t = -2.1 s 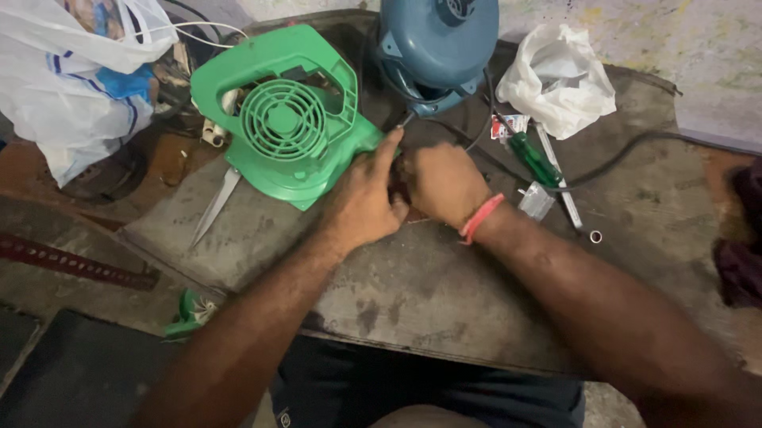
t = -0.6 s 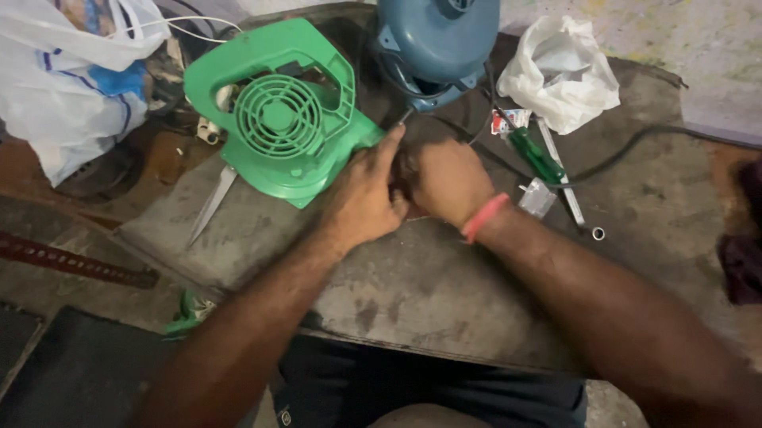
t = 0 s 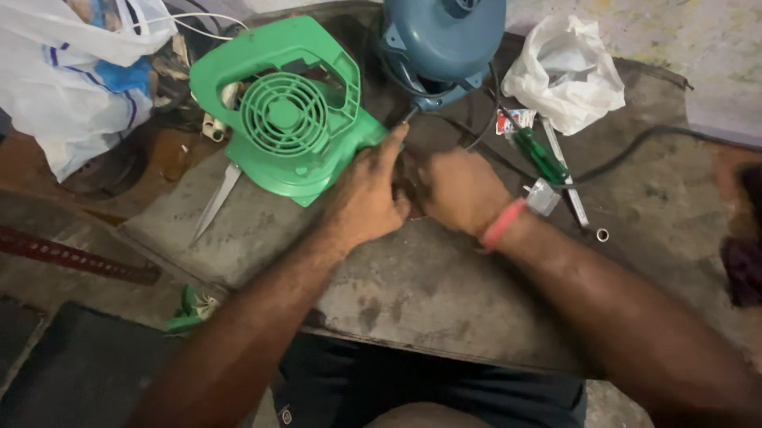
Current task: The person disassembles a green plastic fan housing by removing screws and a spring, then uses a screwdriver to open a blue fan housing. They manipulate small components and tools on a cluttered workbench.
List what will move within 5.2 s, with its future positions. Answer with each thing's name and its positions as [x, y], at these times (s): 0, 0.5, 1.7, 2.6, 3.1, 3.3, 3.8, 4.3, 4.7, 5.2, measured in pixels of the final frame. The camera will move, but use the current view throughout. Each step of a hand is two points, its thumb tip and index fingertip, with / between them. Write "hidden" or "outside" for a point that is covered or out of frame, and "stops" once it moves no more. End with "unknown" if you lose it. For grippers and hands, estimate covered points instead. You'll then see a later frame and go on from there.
green plastic blower housing: [288, 114] [288, 114] [288, 114] [288, 114] [304, 113] [317, 108] [349, 121] [352, 131] [346, 132] [344, 134]
small carbon brush with spring: hidden hidden [426, 175] [416, 152] [425, 142] [427, 142] [467, 161] [385, 92] [372, 89] [370, 97]
left hand: [400, 197]/[399, 123] [400, 197]/[398, 126] [414, 182]/[424, 158] [419, 175]/[409, 162] [310, 175]/[326, 69] [312, 158]/[318, 50] [321, 88]/[328, 38] [340, 91]/[348, 61] stops
right hand: [420, 197]/[429, 189] [420, 199]/[408, 177] [433, 177]/[432, 180] [418, 162]/[417, 154] [433, 153]/[437, 147] [437, 147]/[441, 143] [477, 164]/[468, 153] [400, 89]/[412, 87] [388, 92]/[399, 91] [381, 108]/[388, 104]

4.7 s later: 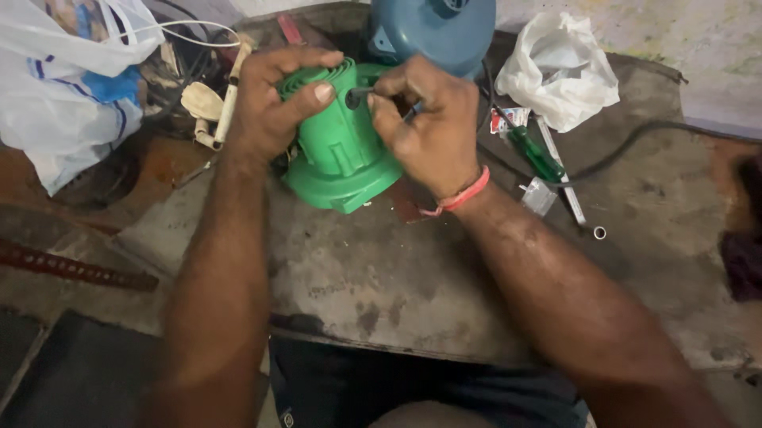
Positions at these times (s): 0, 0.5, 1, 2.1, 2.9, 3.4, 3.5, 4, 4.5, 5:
green plastic blower housing: [338, 137] [337, 139] [336, 139] [335, 139] [335, 140] [338, 140] [341, 139] [354, 139] [351, 145] [346, 153]
small carbon brush with spring: [362, 94] [360, 102] [359, 102] hidden [356, 108] [360, 108] [360, 103] [360, 103] [362, 106] [357, 118]
left hand: [326, 93]/[334, 63] [329, 96]/[339, 66] [330, 95]/[338, 64] [331, 96]/[338, 65] [329, 99]/[337, 66] [328, 102]/[336, 65] [328, 100]/[336, 66] [331, 102]/[336, 69] [350, 122]/[337, 77] [352, 124]/[343, 76]
right hand: [378, 96]/[389, 95] [371, 113]/[378, 108] [367, 114]/[369, 106] [367, 116]/[362, 102] [370, 113]/[372, 104] [364, 119]/[371, 103] [379, 124]/[388, 100] [477, 147]/[481, 126] [373, 107]/[372, 87] [365, 111]/[370, 105]

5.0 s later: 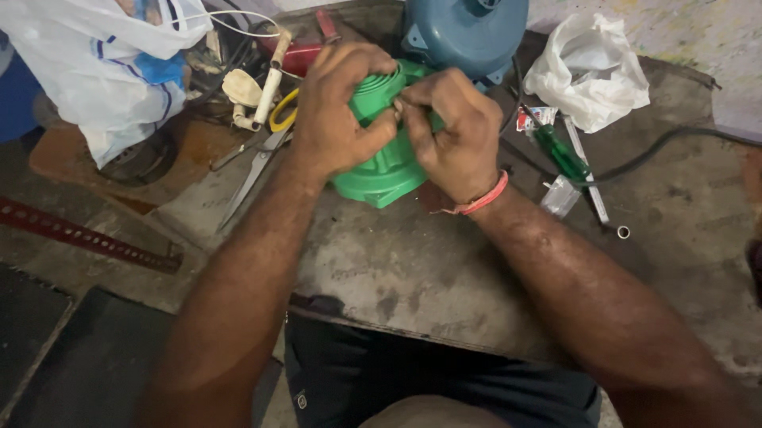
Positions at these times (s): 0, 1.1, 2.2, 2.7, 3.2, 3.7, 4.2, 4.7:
left hand: [389, 114]/[385, 66] [394, 112]/[391, 68] [397, 112]/[393, 71] [397, 108]/[396, 73] [394, 98]/[397, 75] [389, 122]/[394, 74] stops
right hand: [404, 101]/[411, 95] [423, 120]/[422, 112] [420, 110]/[439, 108] [415, 118]/[426, 117] [416, 120]/[427, 119] [415, 115]/[430, 111] [412, 119]/[410, 107] [417, 120]/[418, 107]

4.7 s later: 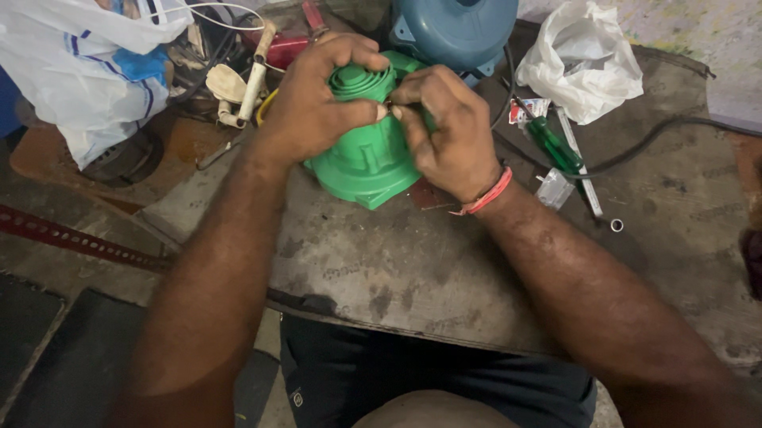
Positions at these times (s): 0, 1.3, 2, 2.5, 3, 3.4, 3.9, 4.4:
green plastic blower housing: [367, 137] [380, 143] [382, 145] [377, 145] [374, 144] [368, 142] [383, 144] [378, 145]
left hand: [375, 116]/[378, 68] [388, 120]/[380, 71] [391, 123]/[379, 72] [391, 121]/[377, 72] [388, 131]/[380, 67] [381, 127]/[381, 64] [384, 115]/[379, 67] [373, 117]/[378, 60]
right hand: [401, 110]/[402, 97] [416, 118]/[412, 113] [410, 116]/[402, 108] [405, 117]/[406, 108] [403, 117]/[406, 108] [399, 123]/[401, 113] [394, 123]/[398, 113] [392, 121]/[396, 114]

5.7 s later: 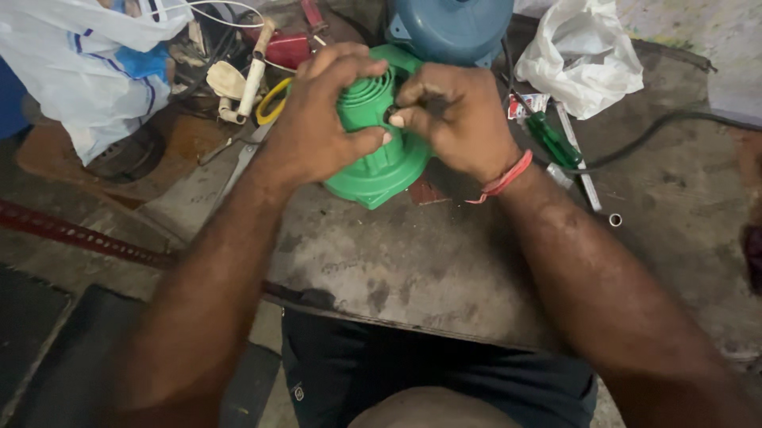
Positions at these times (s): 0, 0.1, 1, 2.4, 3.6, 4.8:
small carbon brush with spring: [392, 113] [394, 113] [400, 122] [413, 110] hidden [195, 194]
yellow-handled scissors: [254, 140] [254, 140] [254, 140] [254, 140] [254, 140] [202, 173]
left hand: [382, 138]/[379, 63] [384, 140]/[380, 64] [392, 141]/[383, 70] [405, 126]/[408, 108] [262, 176]/[256, 170] [182, 189]/[204, 193]
right hand: [398, 116]/[406, 106] [402, 119]/[408, 108] [426, 121]/[414, 113] [429, 118]/[433, 97] [429, 109]/[424, 62] [424, 123]/[414, 84]

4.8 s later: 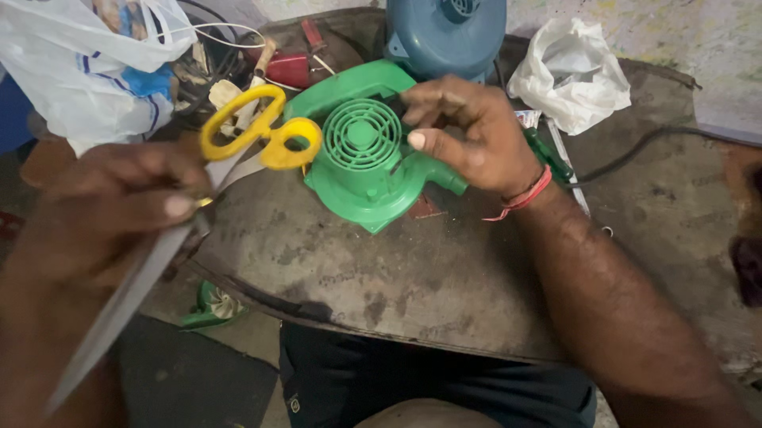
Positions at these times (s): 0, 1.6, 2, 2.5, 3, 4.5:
small carbon brush with spring: [201, 204] hidden [402, 69] [428, 92] [433, 92] [428, 97]
yellow-handled scissors: [208, 184] [454, 34] [452, 65] [469, 60] [477, 60] [481, 63]
left hand: [190, 199]/[210, 203] [330, 0]/outside [405, 74]/[404, 67] [425, 90]/[420, 93] [430, 92]/[421, 98] [424, 102]/[425, 101]
right hand: [418, 139]/[408, 102] [463, 108]/[466, 14] [433, 134]/[446, 45] [428, 113]/[489, 31] [437, 104]/[496, 41] [440, 102]/[486, 45]

